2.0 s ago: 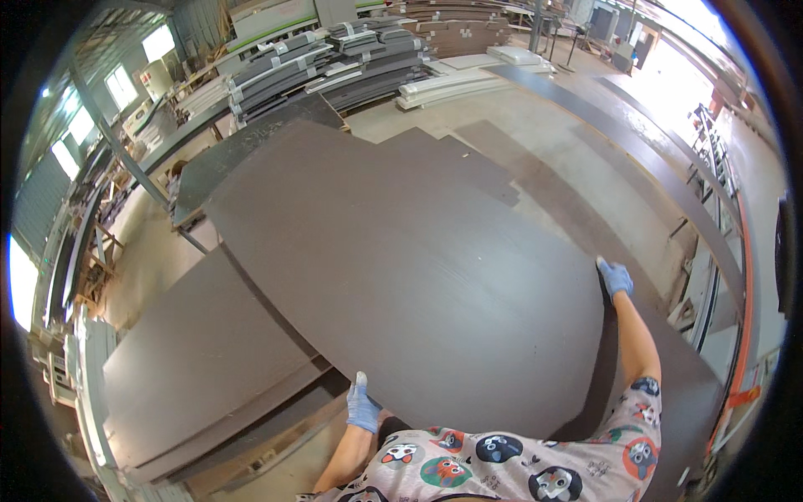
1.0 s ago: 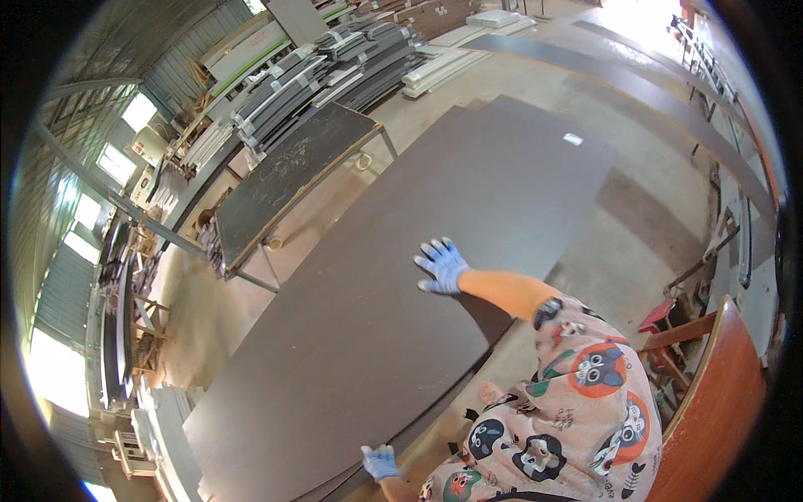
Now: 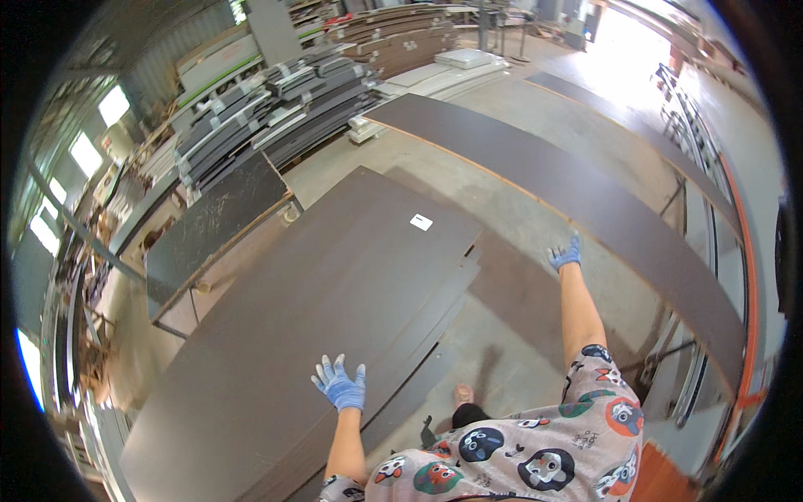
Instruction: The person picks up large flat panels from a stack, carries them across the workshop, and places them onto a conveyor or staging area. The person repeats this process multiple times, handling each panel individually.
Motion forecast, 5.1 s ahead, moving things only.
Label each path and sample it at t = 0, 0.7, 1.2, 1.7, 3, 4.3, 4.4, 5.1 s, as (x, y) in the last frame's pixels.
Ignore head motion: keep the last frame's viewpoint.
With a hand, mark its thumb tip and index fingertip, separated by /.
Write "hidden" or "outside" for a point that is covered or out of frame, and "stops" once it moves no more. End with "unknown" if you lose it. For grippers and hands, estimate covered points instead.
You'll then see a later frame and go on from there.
long dark brown panel: (583, 195) (558, 207) (537, 231) (516, 314) (320, 452) (262, 349) (256, 354) (256, 354)
long dark brown panel: (646, 136) (646, 136) (646, 136) (646, 136) (646, 136) (646, 136) (646, 136) (594, 252)
left hand: (361, 369)/(341, 358) (373, 362)/(348, 350) (381, 364)/(355, 351) (389, 388)/(373, 369) (259, 490)/(276, 478) (236, 463)/(226, 461) (237, 459)/(226, 457) (328, 449)/(306, 443)
right hand: (577, 232)/(565, 241) (572, 252)/(558, 256) (553, 293)/(538, 293) (503, 363)/(494, 370) (442, 404)/(466, 395) (420, 368)/(436, 356) (488, 322)/(483, 326) (593, 286)/(582, 287)

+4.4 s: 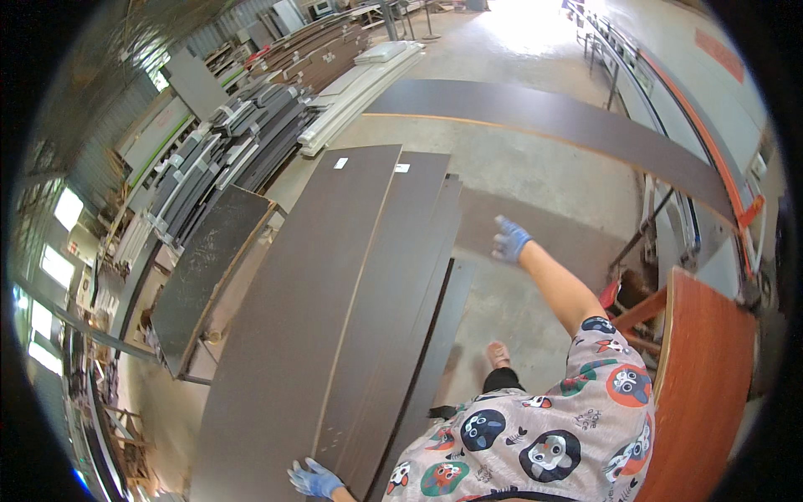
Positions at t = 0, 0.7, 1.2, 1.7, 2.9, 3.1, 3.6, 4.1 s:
long dark brown panel: (577, 122) (558, 129) (557, 163) (586, 270) (311, 413) (304, 421) (275, 386) (244, 406)
left hand: (307, 459)/(294, 463) (398, 401)/(373, 402) (405, 394)/(382, 392) (430, 350)/(440, 341) (304, 466)/(316, 451) (301, 490)/(311, 473) outside/(267, 488) (258, 475)/(253, 500)
right hand: (496, 218)/(493, 230) (570, 169)/(561, 175) (566, 205)/(560, 213) (519, 359)/(509, 374) (467, 274)/(486, 265) (392, 283)/(411, 270) (233, 308)/(248, 295) (225, 340)/(221, 323)

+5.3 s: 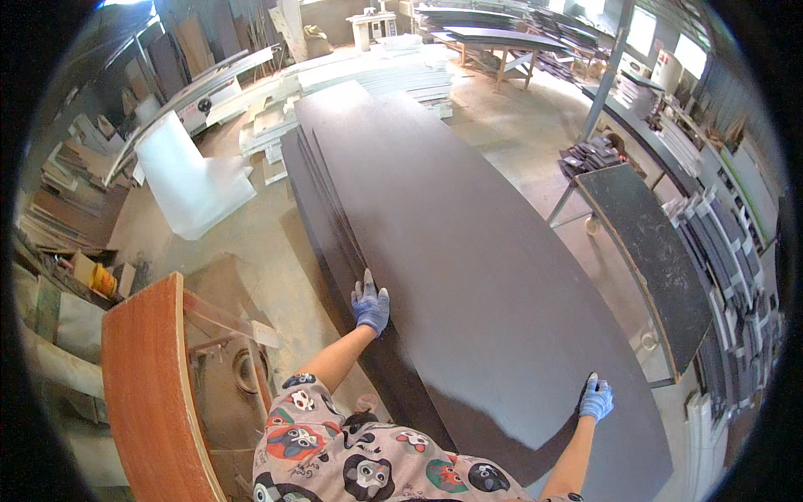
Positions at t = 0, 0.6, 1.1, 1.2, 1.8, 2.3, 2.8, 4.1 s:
long dark brown panel: (339, 110) (339, 110) (339, 110) (339, 110) (339, 110) (339, 110) (339, 110) (353, 148)
long dark brown panel: (489, 289) (490, 254) (475, 253) (475, 253) (475, 253) (475, 253) (475, 253) (432, 164)
cart stacked with dark panels: (427, 307) (427, 307) (427, 307) (427, 307) (427, 307) (427, 307) (427, 307) (398, 177)
left hand: (384, 291)/(366, 271) (329, 341)/(330, 327) (266, 305)/(269, 299) (264, 295)/(267, 290) (229, 266)/(232, 271) (223, 188)/(223, 190) (280, 135)/(283, 137) (361, 118)/(370, 123)
right hand: (594, 377)/(596, 386) (484, 332)/(507, 323) (411, 235)/(438, 227) (418, 227)/(445, 221) (374, 154)/(394, 151) (329, 131)/(342, 130) (328, 133)/(333, 133) (304, 161)/(303, 161)

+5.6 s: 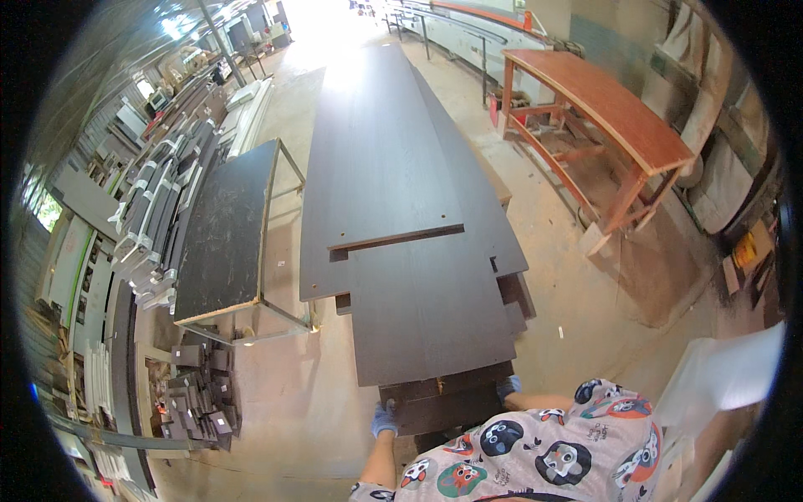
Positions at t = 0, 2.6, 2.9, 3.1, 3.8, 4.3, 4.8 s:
long dark brown panel: (427, 314) (322, 55) (316, 56) (300, 54) stops
long dark brown panel: (383, 144) (352, 52) (345, 50) (300, 43) stops
cart stacked with dark panels: (408, 226) (366, 97) (361, 90) (266, 90) stops
scratched black-topped rolling table: (228, 228) (228, 228) (228, 228) (234, 224) (243, 214) (258, 215) (274, 216)
left hand: (391, 399)/(380, 400) (319, 189)/(313, 197) (280, 236)/(282, 240) (260, 242)/(275, 250) (265, 234)/(268, 235) (316, 210)/(315, 217) (328, 185)/(327, 195)
right hand: (504, 391)/(505, 397) (382, 124)/(388, 132) (384, 116)/(385, 122) (383, 120)/(382, 124) (361, 142)/(364, 146) (302, 165)/(307, 170) (290, 158)/(289, 166)

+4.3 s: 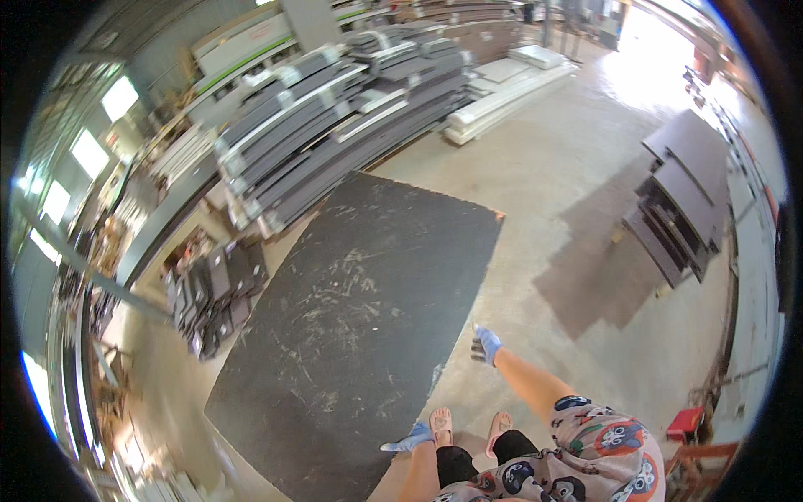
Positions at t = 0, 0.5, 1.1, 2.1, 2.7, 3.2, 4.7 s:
long dark brown panel: (684, 195) (684, 195) (684, 195) (684, 195) (684, 195) (684, 195) (551, 55)
long dark brown panel: (699, 148) (699, 148) (699, 148) (699, 148) (699, 148) (699, 148) (564, 3)
cart stacked with dark panels: (680, 195) (680, 195) (680, 195) (680, 195) (680, 195) (680, 195) (564, 45)
scratched black-topped rolling table: (351, 320) (356, 366) (363, 371) (401, 366) (395, 360) (403, 327) hidden
left hand: (379, 445)/(387, 424) (404, 476)/(413, 447) (408, 464)/(420, 450) (476, 432)/(490, 425) (443, 466)/(452, 451) (490, 361)/(497, 370) (491, 121)/(481, 121)
right hand: (475, 327)/(475, 333) (470, 303)/(458, 308) (487, 302)/(473, 319) (544, 242)/(525, 263) (544, 254)/(530, 275) (562, 267)/(564, 277) (543, 145)/(547, 160)

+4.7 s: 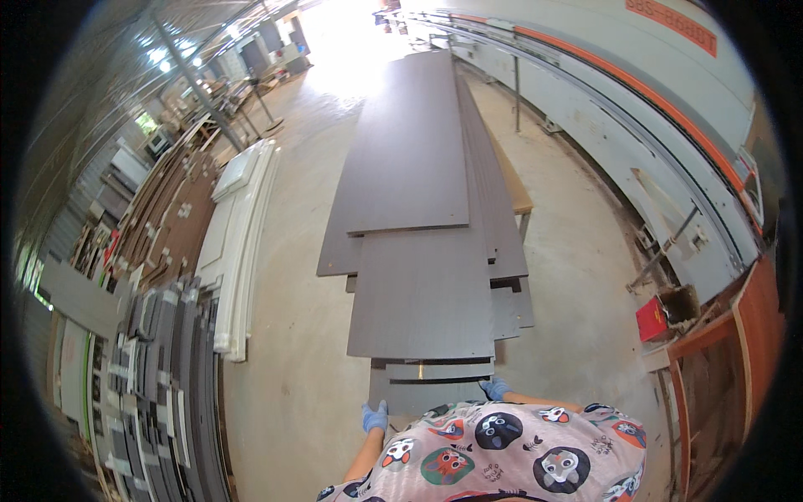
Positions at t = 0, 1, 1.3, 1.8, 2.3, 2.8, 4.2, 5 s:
long dark brown panel: (420, 295) (456, 250) (460, 216) (442, 169) (420, 126) (415, 97) (390, 57) (387, 47)
long dark brown panel: (412, 144) (414, 117) (420, 103) (412, 86) (402, 73) (400, 64) (385, 54) (387, 48)
cart stacked with dark panels: (424, 232) (443, 200) (446, 181) (432, 153) (419, 126) (413, 105) (397, 76) (396, 66)
left hand: (383, 402)/(366, 402) (426, 370)/(414, 372) (433, 348)/(421, 350) (416, 289)/(408, 298) (404, 229)/(399, 238) (401, 183)/(397, 192) (382, 102)/(379, 110) (379, 87)/(376, 93)
right hand: (476, 382)/(489, 381) (525, 345)/(529, 349) (530, 315)/(533, 325) (507, 273)/(513, 280) (484, 209)/(493, 216) (468, 164)/(475, 171) (425, 93)/(433, 99) (417, 76)/(422, 81)

